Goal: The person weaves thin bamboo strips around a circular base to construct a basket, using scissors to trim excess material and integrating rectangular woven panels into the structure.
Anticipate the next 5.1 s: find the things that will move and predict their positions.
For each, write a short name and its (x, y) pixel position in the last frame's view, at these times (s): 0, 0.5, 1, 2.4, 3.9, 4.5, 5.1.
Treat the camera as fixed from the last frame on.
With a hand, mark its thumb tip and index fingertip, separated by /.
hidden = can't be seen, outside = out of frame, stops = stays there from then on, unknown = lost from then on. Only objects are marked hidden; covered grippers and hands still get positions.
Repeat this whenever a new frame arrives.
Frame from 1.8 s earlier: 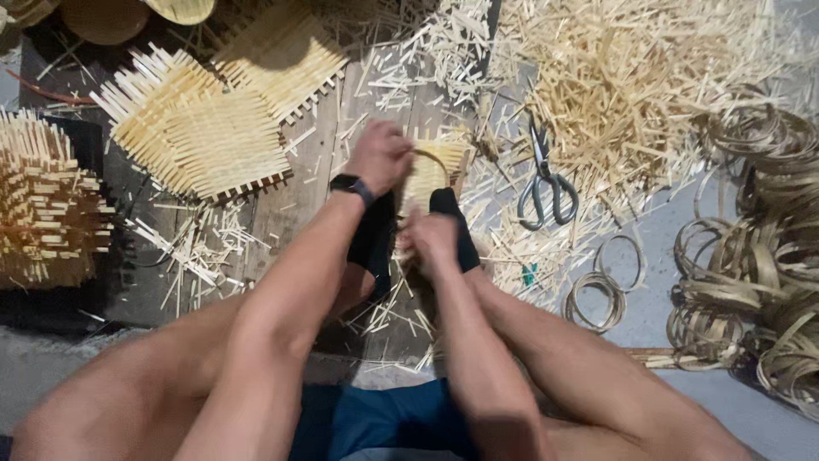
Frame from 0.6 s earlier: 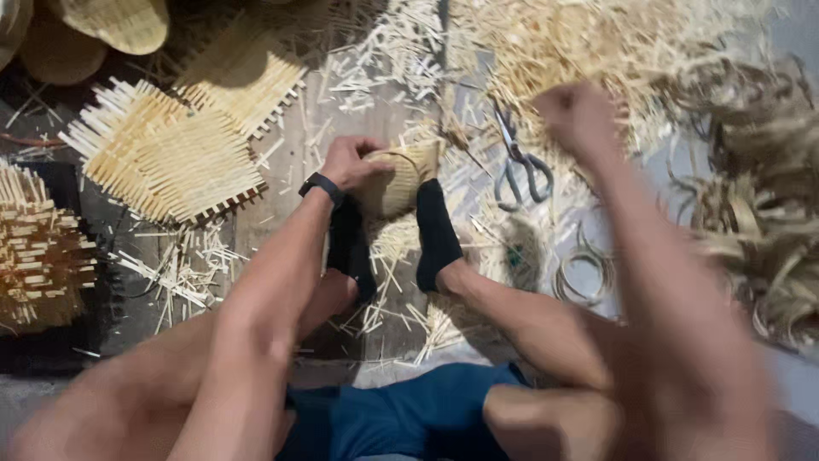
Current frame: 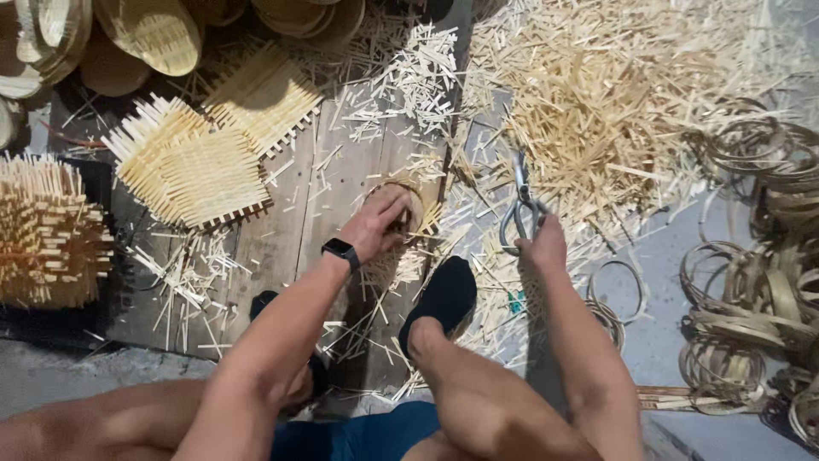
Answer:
large metal scissors: (522, 205) (488, 260) (476, 231) (458, 209) (466, 215) (460, 218) (521, 202)
small round woven basket: (407, 205) (414, 188) (416, 196) (418, 216) (410, 216) (413, 220) (417, 234)
round wooden mold with block handle: (402, 211) (410, 193) (418, 203) (419, 223) (413, 221) (415, 231) (416, 236)
left hand: (399, 229)/(406, 194) (413, 211)/(407, 177) (427, 220)/(418, 189) (403, 231)/(427, 209) (402, 230)/(419, 202) (403, 233)/(427, 225) (405, 216)/(397, 206)
right hand: (520, 242)/(542, 223) (482, 272)/(503, 264) (485, 243)/(500, 233) (482, 227)/(500, 219) (480, 225)/(499, 221) (470, 233)/(497, 226) (455, 235)/(463, 223)

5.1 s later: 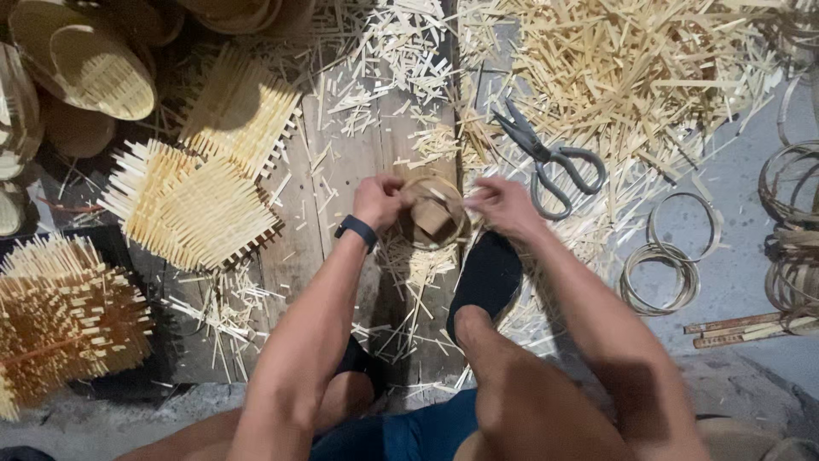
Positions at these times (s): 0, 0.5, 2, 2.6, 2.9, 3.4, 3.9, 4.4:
small round woven basket: (431, 213) (432, 217) (425, 232) (410, 206) (399, 194) outside hidden hidden
round wooden mold with block handle: (431, 215) (432, 213) (424, 241) (422, 211) (416, 209) (444, 199) (406, 197) (404, 191)
woven bamboo panel: (211, 214) (211, 214) (211, 214) (211, 214) (211, 214) (211, 214) (211, 214) (187, 170)
left hand: (414, 197)/(404, 187) (406, 197)/(401, 191) (417, 222)/(420, 205) (398, 199)/(397, 188) (378, 178)/(389, 177) (145, 2)/(178, 6) (390, 182)/(380, 173) (219, 195)/(213, 185)
right hand: (473, 205)/(480, 190) (456, 202)/(461, 206) (435, 226)/(427, 208) (409, 228)/(433, 204) (408, 221)/(425, 196) (465, 199)/(460, 192) (434, 194)/(432, 193) (441, 188)/(439, 193)

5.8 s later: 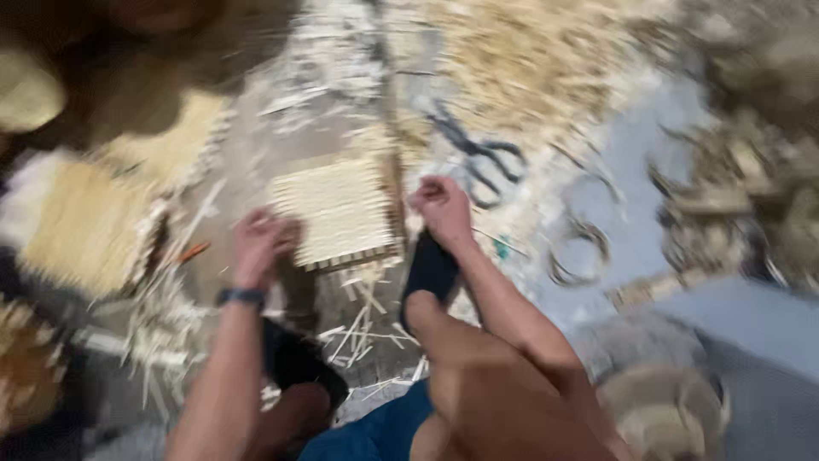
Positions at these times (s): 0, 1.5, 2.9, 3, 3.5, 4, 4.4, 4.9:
thin bamboo ring: hidden (396, 276) (357, 232) (357, 231) (348, 189) (354, 193) stops
left hand: (285, 220)/(265, 209) (315, 190)/(335, 221) (323, 178)/(329, 196) (322, 178)/(325, 191) (306, 189)/(301, 184) (320, 198)/(313, 195) stops
right hand: (419, 198)/(430, 186) (361, 240)/(371, 224) (377, 163)/(400, 191) (374, 165)/(396, 185) (384, 178)/(389, 177) (386, 178)/(391, 170) (382, 178)/(387, 169) (384, 187)/(389, 179)

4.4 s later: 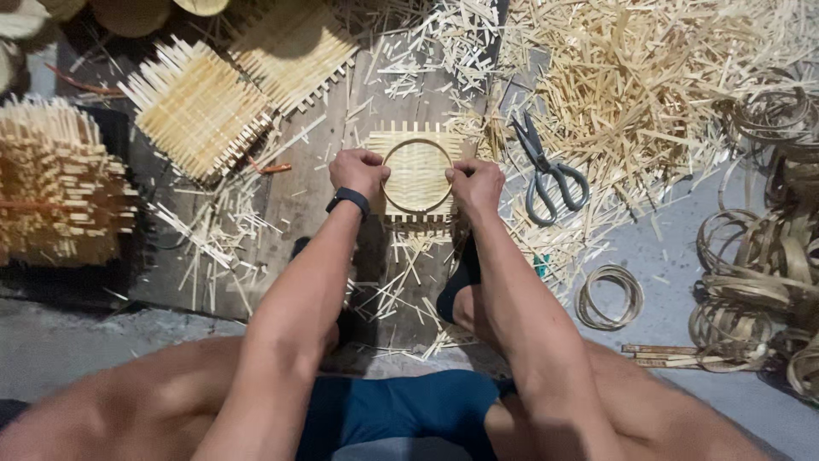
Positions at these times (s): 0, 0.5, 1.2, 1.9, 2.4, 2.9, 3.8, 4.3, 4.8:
large metal scissors: (545, 170) (545, 170) (545, 170) (545, 170) (545, 170) (537, 182) (478, 202) (469, 184) (482, 189)
left hand: (384, 171)/(377, 162) (384, 176)/(378, 164) (387, 162)/(380, 156) (425, 148)/(419, 153) (415, 148)/(410, 149) (406, 218)/(418, 212) (421, 195)/(431, 164) (434, 192)/(437, 163) (423, 199)/(429, 166)
right hand: (450, 171)/(457, 164) (450, 180)/(455, 174) (451, 167)/(462, 166) (440, 194)/(441, 202) (490, 152)/(495, 153) (555, 221)/(569, 208) (481, 217)/(503, 199) (487, 199)/(505, 193) (500, 200)/(516, 195)

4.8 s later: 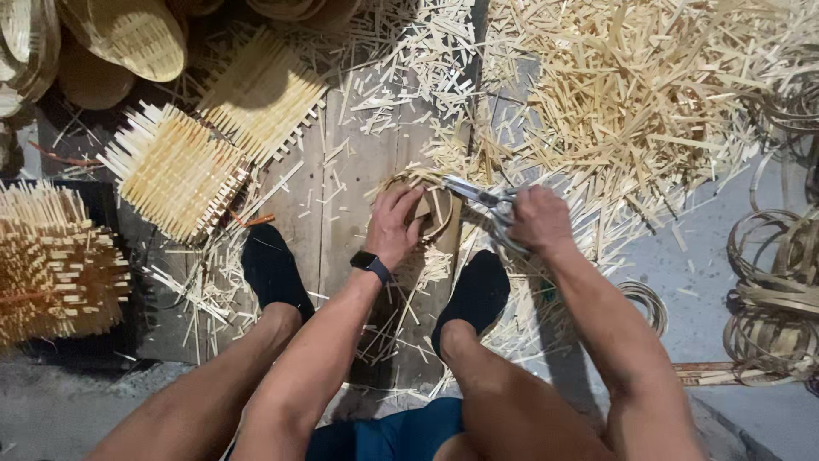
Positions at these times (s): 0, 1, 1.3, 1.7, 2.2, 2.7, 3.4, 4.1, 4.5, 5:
large metal scissors: (486, 201) (477, 200) (485, 208) (483, 208) (471, 200) (471, 198) (555, 178) stops
round wooden mold with block handle: (421, 206) (429, 215) (421, 214) (419, 214) (423, 216) (422, 223) (423, 225) (433, 234) (428, 221) (438, 236)
woven bamboo panel: (421, 204) (425, 210) (418, 208) (415, 212) (418, 214) (418, 216) (423, 221) (432, 232) (428, 221) (431, 230)
left hand: (418, 222)/(418, 189) (421, 229)/(441, 204) (433, 228)/(415, 193) (426, 231)/(425, 201) (424, 230)/(438, 207) (414, 237)/(432, 202) (405, 206)/(399, 196) (403, 229)/(407, 227) (405, 235)/(407, 233) (415, 242)/(413, 226)
right hand: (506, 212)/(524, 205) (497, 206)/(515, 203) (499, 219)/(521, 207) (502, 215)/(517, 201) (488, 215)/(513, 198) (487, 212)/(507, 198) (495, 217)/(508, 206) (461, 234)/(461, 235) stops

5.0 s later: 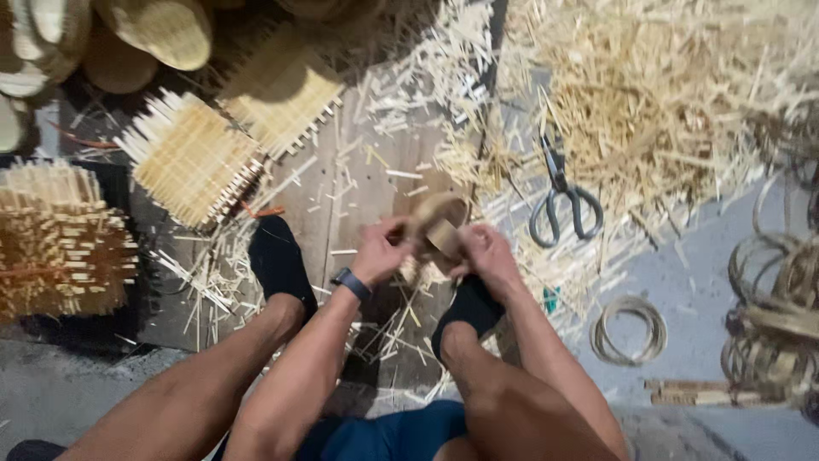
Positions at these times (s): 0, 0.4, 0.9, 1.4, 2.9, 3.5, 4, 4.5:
round wooden mold with block handle: (442, 234) (455, 221) (478, 228) (425, 203) (420, 189) hidden hidden hidden
woven bamboo panel: (434, 228) (419, 211) outside hidden hidden hidden hidden hidden
woven bamboo panel: (280, 91) (280, 91) (280, 91) (280, 91) (310, 96) (410, 151) (278, 73) (183, 212)
woven bamboo panel: hidden hidden hidden hidden (311, 99) (414, 159) (425, 171) (425, 187)
left hand: (418, 240)/(417, 224) (408, 179)/(410, 183) outside (407, 190)/(400, 181) (311, 149)/(315, 151) (380, 196)/(383, 194) (206, 147)/(218, 140) (378, 180)/(347, 155)
right hand: (458, 236)/(462, 237) (473, 221)/(468, 225) (503, 225)/(489, 228) (446, 212)/(442, 217) (477, 203)/(462, 208) (505, 177)/(463, 181) (457, 208)/(458, 205) (458, 199)/(465, 192)

